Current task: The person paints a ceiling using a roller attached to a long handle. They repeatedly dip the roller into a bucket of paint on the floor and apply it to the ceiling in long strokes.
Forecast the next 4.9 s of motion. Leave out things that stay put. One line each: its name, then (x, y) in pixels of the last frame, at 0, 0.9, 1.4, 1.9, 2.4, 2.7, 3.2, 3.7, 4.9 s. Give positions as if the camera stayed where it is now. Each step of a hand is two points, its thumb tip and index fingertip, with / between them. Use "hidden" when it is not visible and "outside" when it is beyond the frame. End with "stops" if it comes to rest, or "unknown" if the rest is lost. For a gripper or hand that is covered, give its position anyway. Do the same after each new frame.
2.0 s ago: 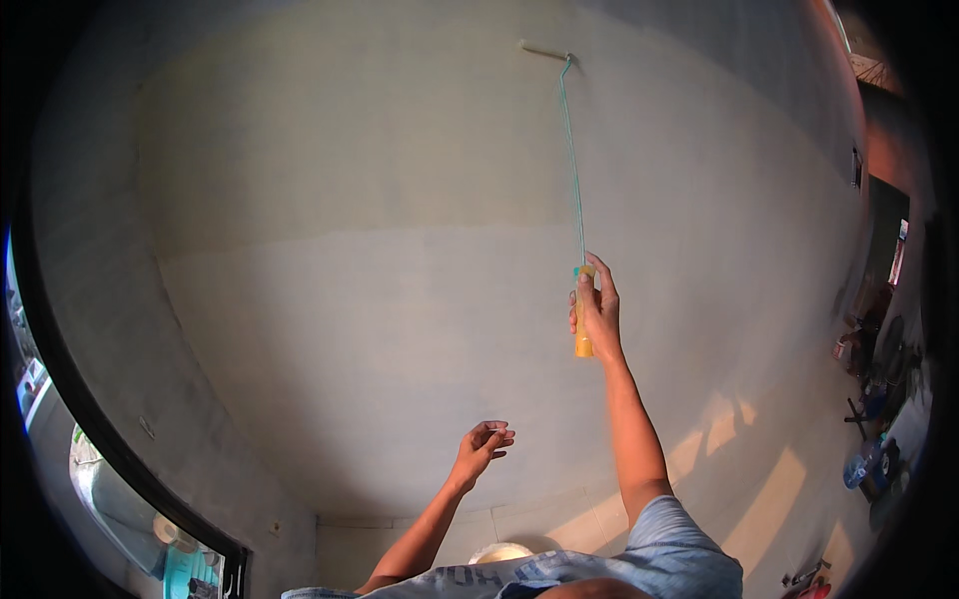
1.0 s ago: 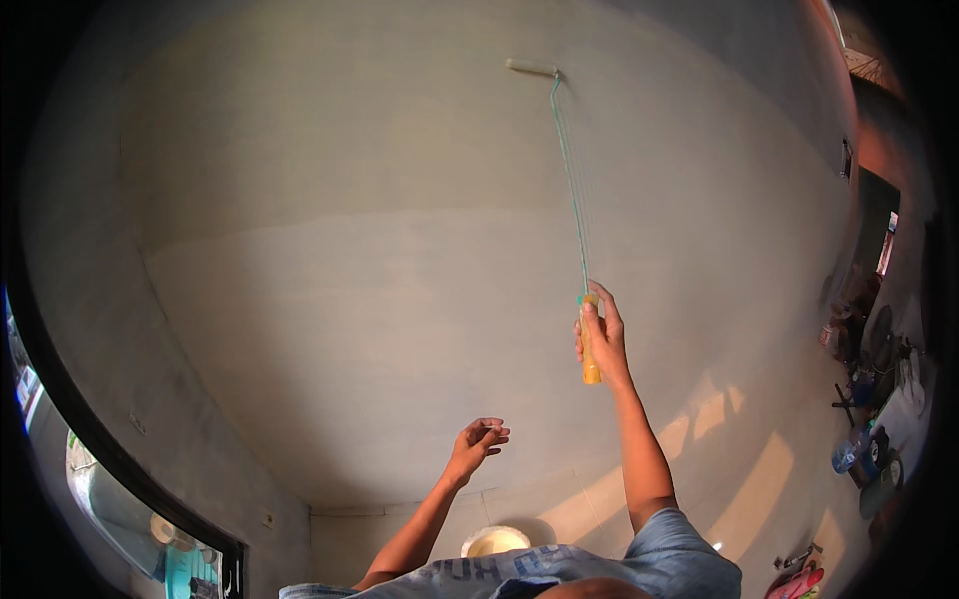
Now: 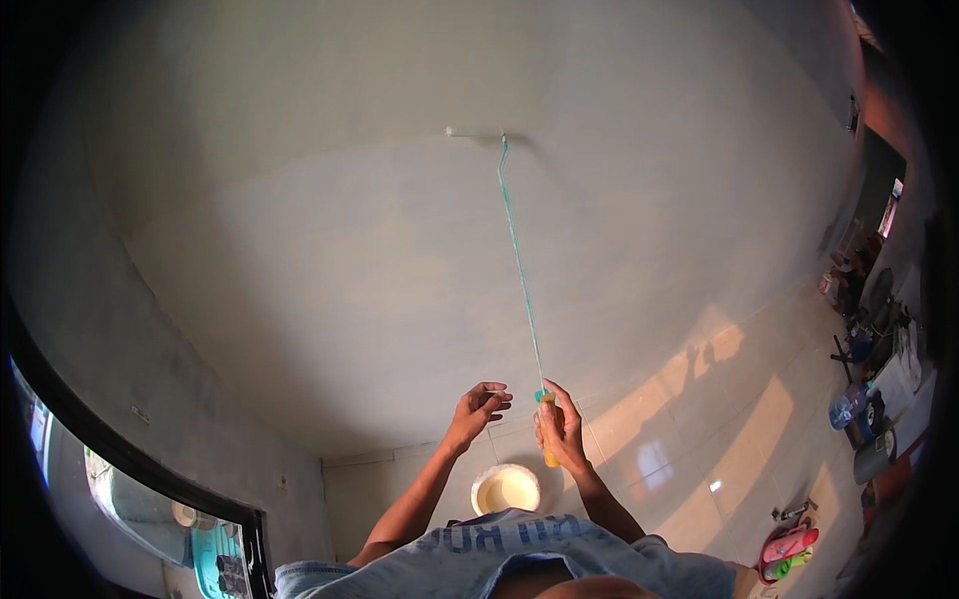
long-handled paint roller with yellow grip: (523, 288) (564, 114) outside outside (557, 122) (543, 206) (543, 227) (555, 106) (647, 138)
left hand: (501, 392)/(503, 388) (506, 385)/(508, 381) (506, 381)/(509, 376) (507, 382)/(511, 377) (505, 394)/(508, 391) (502, 402)/(505, 400) (501, 404)/(503, 402) (501, 401)/(503, 401) (618, 256)/(607, 244)
right hand: (541, 406)/(542, 383) (573, 230)/(573, 205) (602, 57)/(597, 45) (583, 34)/(583, 23) (571, 245)/(574, 218) (557, 335)/(560, 307) (557, 358)/(559, 331) (566, 228)/(568, 202) (650, 229)/(643, 199)

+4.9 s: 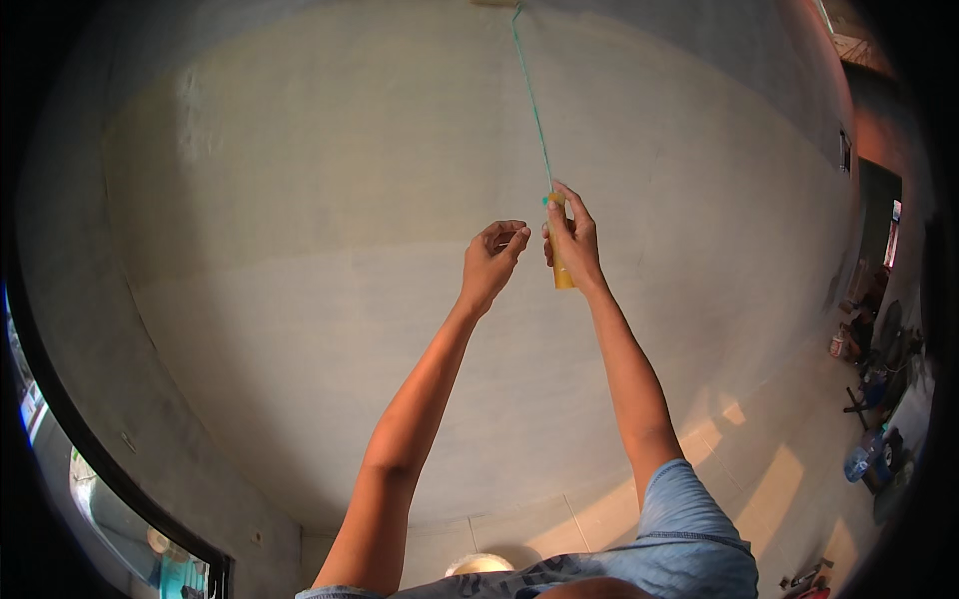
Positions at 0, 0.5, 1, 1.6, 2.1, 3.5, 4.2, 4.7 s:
long-handled paint roller with yellow grip: (539, 132) (547, 148) (558, 194) (555, 271) (555, 327) (551, 338) (561, 303) (565, 270)
left hand: (524, 228)/(522, 228) (538, 234)/(534, 232) (541, 241)/(538, 240) (539, 345)/(538, 335) (541, 359)/(535, 353) (536, 399)/(532, 396) stops
right hand: (550, 204)/(549, 187) (559, 228)/(557, 209) (570, 295)/(568, 273) (566, 379)/(566, 354) (564, 451)/(566, 426) (565, 472)/(567, 445) (574, 434)/(576, 408) (579, 403)/(583, 375)

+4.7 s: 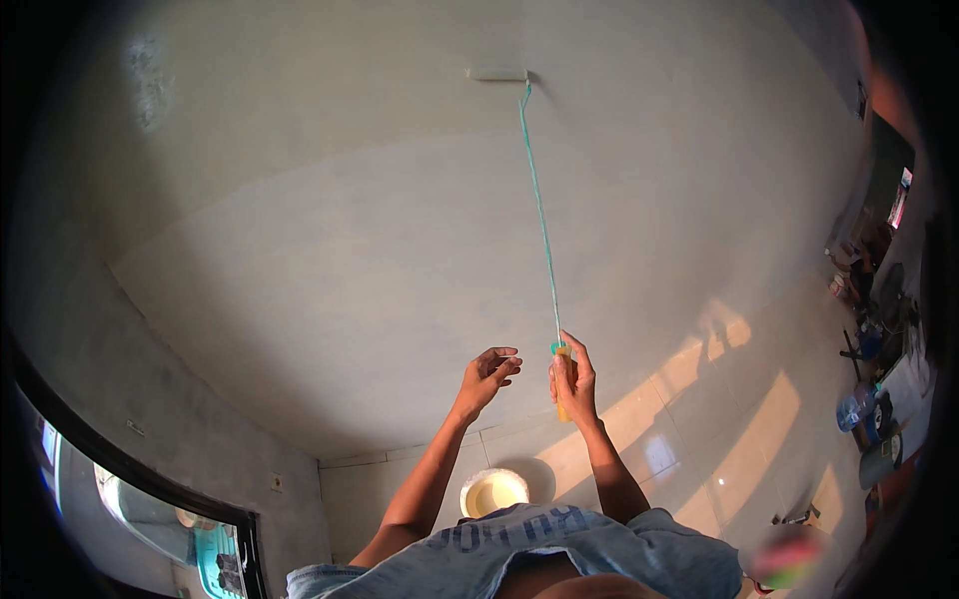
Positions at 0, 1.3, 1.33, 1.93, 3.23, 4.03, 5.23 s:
long-handled paint roller with yellow grip: (544, 232) (573, 129) (573, 126) (570, 157) (579, 206) (566, 168) (589, 69)
right hand: (555, 356)/(559, 331) (583, 248)/(584, 225) (586, 244)/(587, 221) (584, 281)/(584, 254) (594, 332)/(595, 307) (582, 292)/(583, 267) (612, 170)/(606, 151)

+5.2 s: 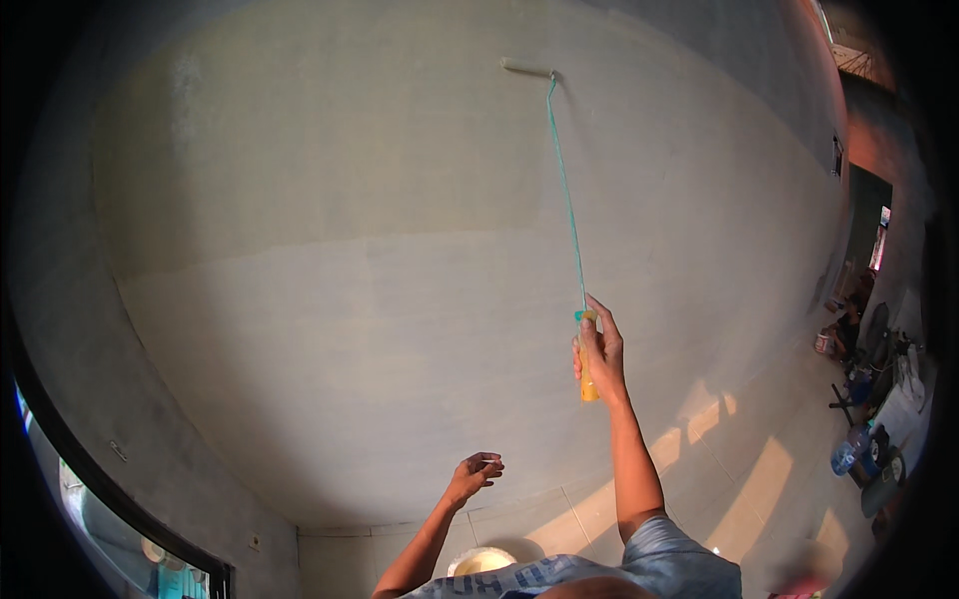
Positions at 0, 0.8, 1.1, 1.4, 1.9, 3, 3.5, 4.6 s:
long-handled paint roller with yellow grip: (572, 222) (573, 186) (574, 222) (568, 179) (573, 180) (550, 323) (535, 321) (587, 68)
right hand: (584, 320)/(582, 299) (584, 284)/(582, 264) (584, 328)/(584, 306) (580, 273)/(579, 253) (585, 279)/(582, 259) (561, 438)/(563, 413) (550, 446)/(552, 422) (598, 135)/(596, 126)

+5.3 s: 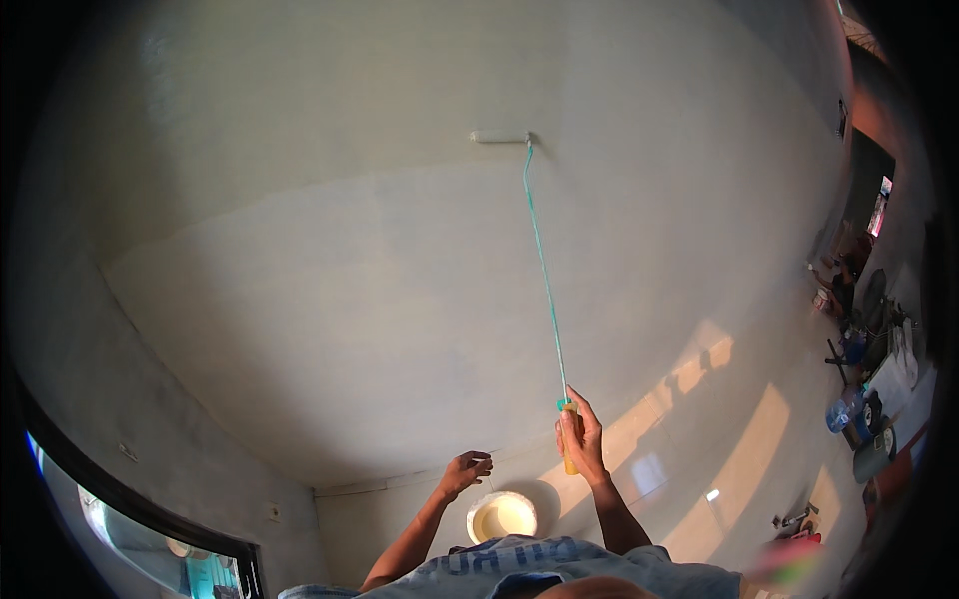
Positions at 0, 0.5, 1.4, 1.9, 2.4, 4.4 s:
long-handled paint roller with yellow grip: (550, 295) (553, 284) (598, 20) (567, 220) (529, 337) (490, 273)
left hand: (490, 460)/(488, 457) (489, 460)/(488, 457) (487, 456)/(486, 453) (485, 464)/(484, 462) (476, 494)/(477, 503) (390, 298)/(310, 217)
right hand: (564, 414)/(565, 389) (566, 406)/(567, 381) (615, 105)/(610, 90) (573, 326)/(574, 303) (544, 449)/(556, 431) (511, 360)/(513, 342)

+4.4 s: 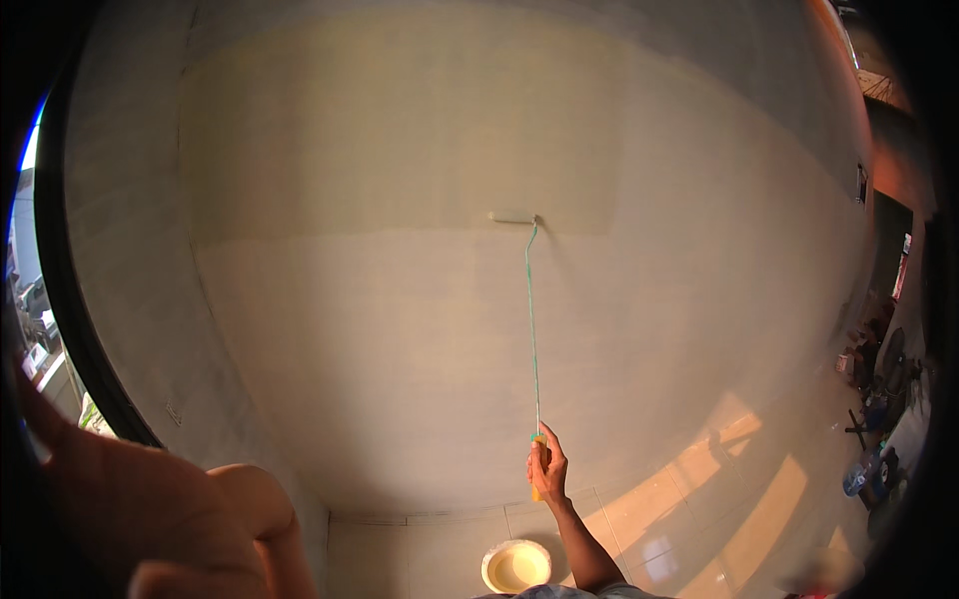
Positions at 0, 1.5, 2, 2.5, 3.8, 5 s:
long-handled paint roller with yellow grip: (533, 344) (585, 205) (581, 138) (577, 198) (539, 360) (549, 135)
left hand: (236, 437)/(108, 324) (582, 256)/(581, 260) (577, 176)/(575, 180) (576, 235)/(576, 239) (540, 414)/(539, 411) (545, 183)/(545, 189)
right hand: (539, 443)/(545, 423) (582, 300)/(587, 276) (581, 220)/(582, 199) (574, 287)/(579, 260) (535, 468)/(543, 446) (547, 215)/(552, 192)

